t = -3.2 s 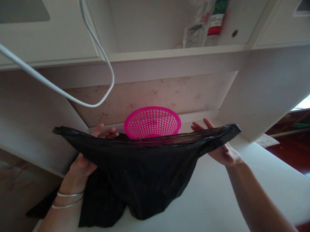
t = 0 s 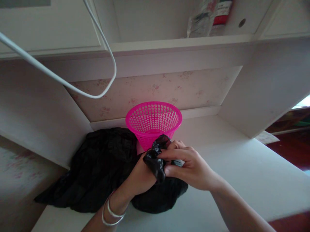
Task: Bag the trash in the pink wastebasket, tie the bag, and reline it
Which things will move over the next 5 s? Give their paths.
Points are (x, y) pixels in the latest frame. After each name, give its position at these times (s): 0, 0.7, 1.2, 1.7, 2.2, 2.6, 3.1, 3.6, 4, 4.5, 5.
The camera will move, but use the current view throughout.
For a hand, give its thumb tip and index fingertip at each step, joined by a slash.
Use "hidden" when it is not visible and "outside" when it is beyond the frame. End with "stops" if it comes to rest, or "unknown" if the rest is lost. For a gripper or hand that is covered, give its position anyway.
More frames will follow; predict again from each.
filled black trash bag: (160, 184) (165, 184) (163, 182) (157, 182) (158, 181) (165, 184) (166, 185) (163, 184) (163, 182) (161, 182) (156, 182)
left hand: (175, 166)/(175, 159) (177, 187)/(181, 176) (166, 170)/(166, 161) (161, 157)/(164, 150) (165, 169)/(171, 152) (156, 176)/(177, 160) (157, 175)/(170, 170) (154, 176)/(166, 172) (149, 199)/(159, 195) (154, 179)/(160, 178) (157, 152)/(161, 155)
right hand: (161, 170)/(157, 158) (166, 153)/(162, 152) (177, 135)/(175, 132) (164, 171)/(165, 160) (171, 156)/(166, 148) (171, 159)/(161, 150) (168, 168)/(156, 151) (169, 146)/(168, 153) (182, 136)/(181, 142) (177, 137)/(175, 142) (165, 163)/(161, 161)

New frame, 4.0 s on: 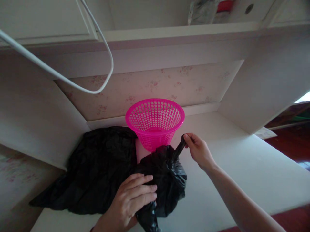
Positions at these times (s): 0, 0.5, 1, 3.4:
filled black trash bag: (164, 182) (161, 183) (156, 185) (218, 133)
left hand: (149, 201)/(159, 196) (154, 180)/(160, 180) (156, 152)/(161, 155) (136, 173)/(137, 173)
right hand: (183, 134)/(181, 140) (178, 136)/(176, 140) (166, 163)/(162, 162) (227, 121)/(233, 118)

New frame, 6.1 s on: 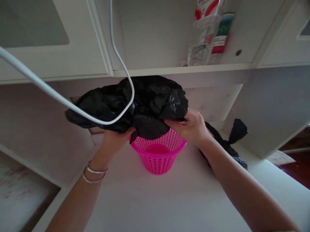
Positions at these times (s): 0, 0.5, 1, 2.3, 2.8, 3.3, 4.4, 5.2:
empty black bin liner: (136, 105) (152, 127) (150, 130) (152, 132) (154, 133) (154, 140) (152, 189) (154, 200)
pink plastic wastebasket: (158, 150) (158, 150) (158, 150) (158, 150) (158, 150) (158, 150) (152, 192) (155, 197)
left hand: (140, 126)/(133, 114) (131, 127)/(133, 130) (123, 126)/(130, 127) (135, 141)/(134, 128) (140, 146)/(140, 136) (132, 129)/(130, 125) (114, 175)/(113, 161) (95, 192)/(93, 176)
right hand: (166, 121)/(165, 119) (174, 137)/(175, 140) (179, 135)/(178, 136) (176, 129)/(178, 122) (177, 124)/(179, 123) (176, 135)/(183, 130) (200, 164)/(195, 145) (210, 180)/(205, 174)

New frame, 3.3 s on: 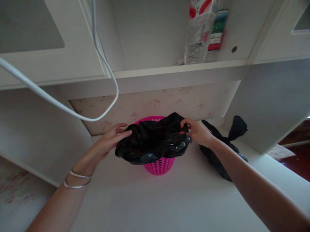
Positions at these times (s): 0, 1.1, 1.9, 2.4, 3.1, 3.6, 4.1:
empty black bin liner: (154, 140) (153, 189) (155, 200) (161, 200) (155, 191) (157, 187) (159, 184)
pink plastic wastebasket: (158, 161) (153, 192) (156, 197) (156, 197) (156, 197) (156, 190) (155, 184)
left hand: (131, 131)/(129, 126) (115, 177)/(113, 163) (96, 195)/(94, 179) unknown
right hand: (176, 134)/(182, 129) (199, 162)/(194, 143) (210, 177)/(206, 171) (212, 194)/(206, 185) (205, 159)/(203, 155) unknown

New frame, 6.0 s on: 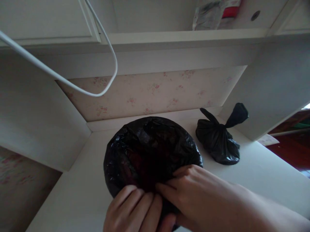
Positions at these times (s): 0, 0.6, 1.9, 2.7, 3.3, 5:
empty black bin liner: (153, 161) (158, 159) (151, 173) (147, 168) (154, 157) (156, 171)
pink plastic wastebasket: (153, 165) (158, 163) (152, 176) (148, 171) (154, 163) (156, 173)
left hand: (163, 206)/(159, 202) (125, 183)/(135, 176) (119, 189)/(121, 197) (143, 211)/(131, 209) (148, 205)/(147, 199) (127, 192)/(130, 205)
right hand: (172, 212)/(166, 198) (148, 214)/(161, 203) (153, 191)/(159, 173) outside/(162, 197) (153, 222)/(160, 204) outside/(187, 209)

